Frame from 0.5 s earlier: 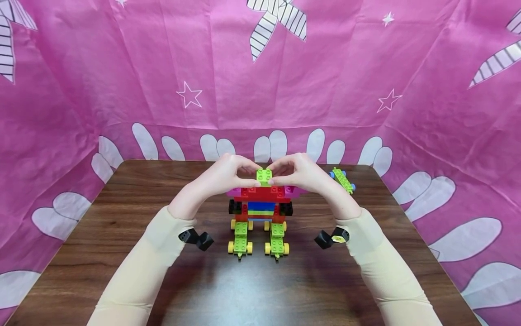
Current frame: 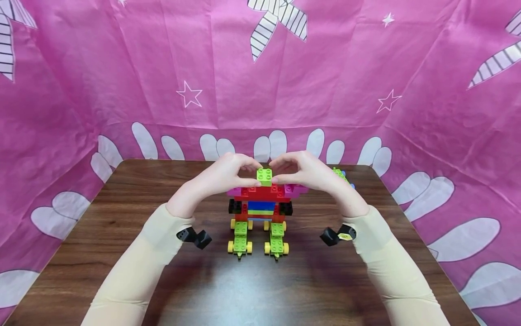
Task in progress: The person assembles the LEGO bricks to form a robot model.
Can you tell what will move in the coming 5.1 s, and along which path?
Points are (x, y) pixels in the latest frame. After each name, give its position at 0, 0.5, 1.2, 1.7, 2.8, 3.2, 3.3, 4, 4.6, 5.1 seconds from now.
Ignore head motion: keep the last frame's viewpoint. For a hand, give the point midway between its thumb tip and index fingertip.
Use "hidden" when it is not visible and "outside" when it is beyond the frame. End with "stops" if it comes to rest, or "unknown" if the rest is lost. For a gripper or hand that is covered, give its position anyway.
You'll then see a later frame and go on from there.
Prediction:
lime green LEGO car base with blue wheels: (344, 177) (344, 177) (344, 177) (342, 181) (341, 179) (342, 179) (342, 179) (338, 186) (335, 186) (333, 187)
right hand: (276, 175) (308, 153) (337, 169) (346, 179) (349, 183) (348, 183) (349, 185) (346, 191) stops

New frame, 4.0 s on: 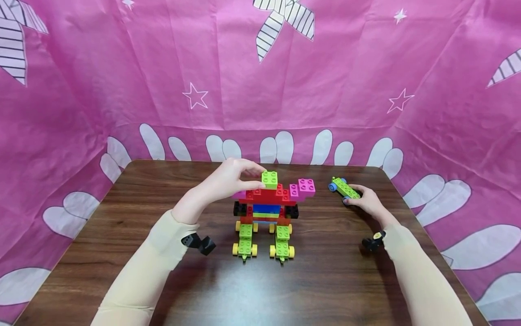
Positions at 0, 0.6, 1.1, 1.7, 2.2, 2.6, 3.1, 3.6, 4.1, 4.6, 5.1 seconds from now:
lime green LEGO car base with blue wheels: (346, 189) (343, 190) (341, 190) (334, 174) (317, 155) (297, 149) (276, 161) (269, 175) stops
right hand: (354, 193) (353, 190) (352, 190) (345, 174) (327, 154) (308, 147) (287, 156) (277, 169) (275, 172) stops

